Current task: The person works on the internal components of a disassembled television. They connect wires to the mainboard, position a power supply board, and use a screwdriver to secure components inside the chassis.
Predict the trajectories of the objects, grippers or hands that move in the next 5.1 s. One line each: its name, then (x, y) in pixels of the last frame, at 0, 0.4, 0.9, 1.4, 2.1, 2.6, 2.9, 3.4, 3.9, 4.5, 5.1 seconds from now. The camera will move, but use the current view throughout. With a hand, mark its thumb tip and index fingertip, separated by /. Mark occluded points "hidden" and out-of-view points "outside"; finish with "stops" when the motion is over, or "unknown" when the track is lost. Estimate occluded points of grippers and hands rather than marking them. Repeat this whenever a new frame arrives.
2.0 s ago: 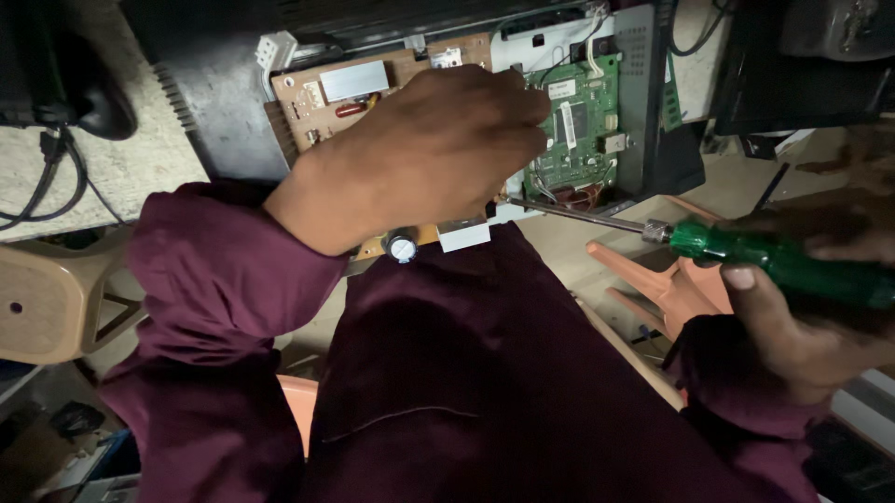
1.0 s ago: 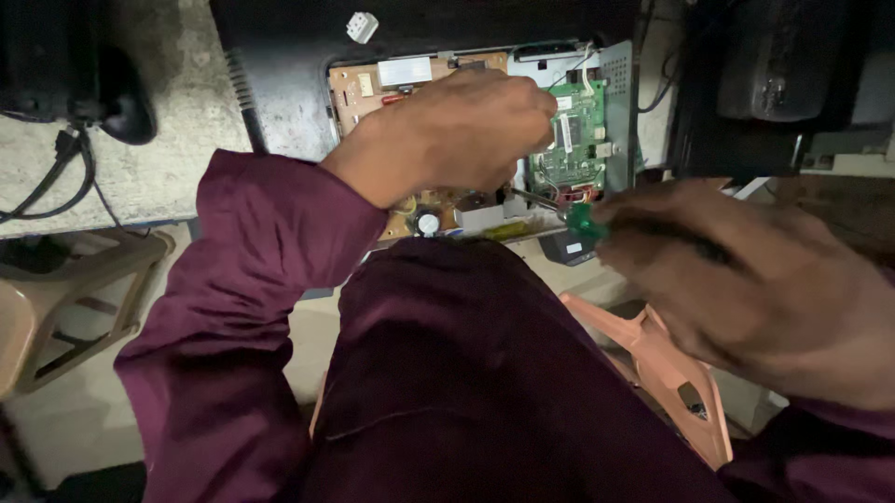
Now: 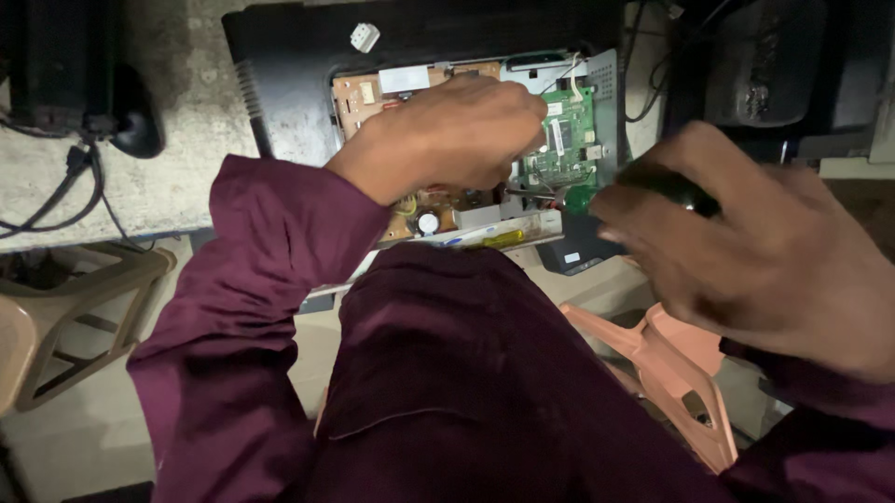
right hand: (621, 247)/(615, 203) (634, 250)/(627, 214) (635, 243)/(635, 217) (638, 248)/(632, 207) (602, 237)/(637, 180) (595, 240)/(629, 184) (611, 257)/(610, 220) (628, 255)/(609, 233) (603, 252)/(616, 203) (604, 280)/(625, 221) (649, 260)/(619, 222)

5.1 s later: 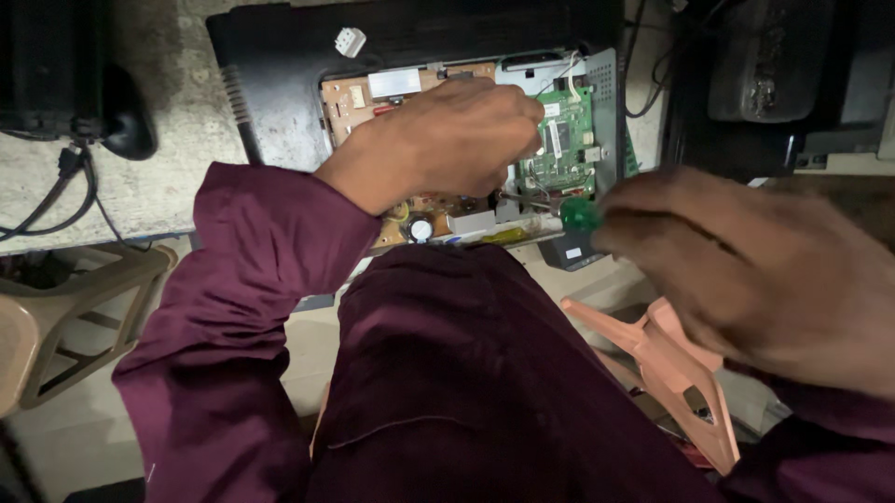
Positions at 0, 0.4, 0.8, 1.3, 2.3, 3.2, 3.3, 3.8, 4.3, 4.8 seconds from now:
green-handled screwdriver: (579, 214) (579, 212) (577, 214) (587, 193) (577, 205) (619, 165) (627, 153) (621, 125) (631, 134) (640, 138)
left hand: (479, 154)/(497, 153) (485, 150)/(506, 147) (484, 149)/(504, 146) (484, 153)/(507, 143) (482, 154)/(508, 138) (500, 128)/(542, 98) (478, 144)/(525, 110) (329, 278)/(290, 248) (335, 266)/(332, 250) (332, 258)/(329, 251)
right hand: (649, 268)/(618, 230) (627, 267)/(618, 226) (619, 284)/(611, 235) (616, 259)/(627, 208) (617, 255)/(612, 219) (646, 206)/(698, 174) (655, 195)/(693, 167) (663, 152)/(659, 145) (673, 139)/(658, 151) (687, 151)/(689, 154)

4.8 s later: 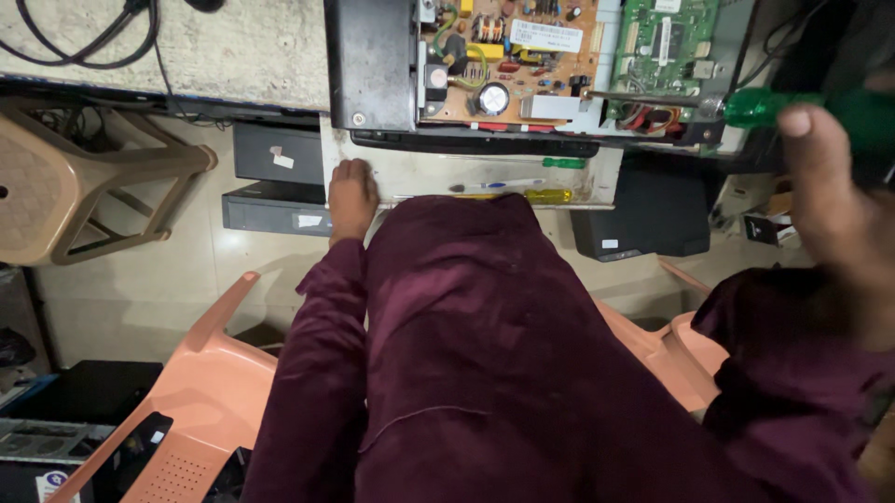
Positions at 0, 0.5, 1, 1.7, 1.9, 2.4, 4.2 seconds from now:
green-handled screwdriver: (747, 108) (730, 184) (630, 215) (615, 204) (611, 197) (637, 193) hidden
small silver screw: hidden hidden hidden (442, 199) (447, 214) (484, 230) hidden
left hand: (368, 178)/(367, 170) (393, 185)/(389, 175) (439, 205)/(435, 188) (437, 201)/(434, 190) (443, 209)/(434, 200) (490, 221)/(481, 204) (582, 24)/outside
right hand: (799, 132)/(798, 138) (826, 203)/(824, 187) (704, 223)/(744, 205) (693, 192)/(698, 178) (685, 170)/(672, 178) (713, 156)/(696, 172) unknown

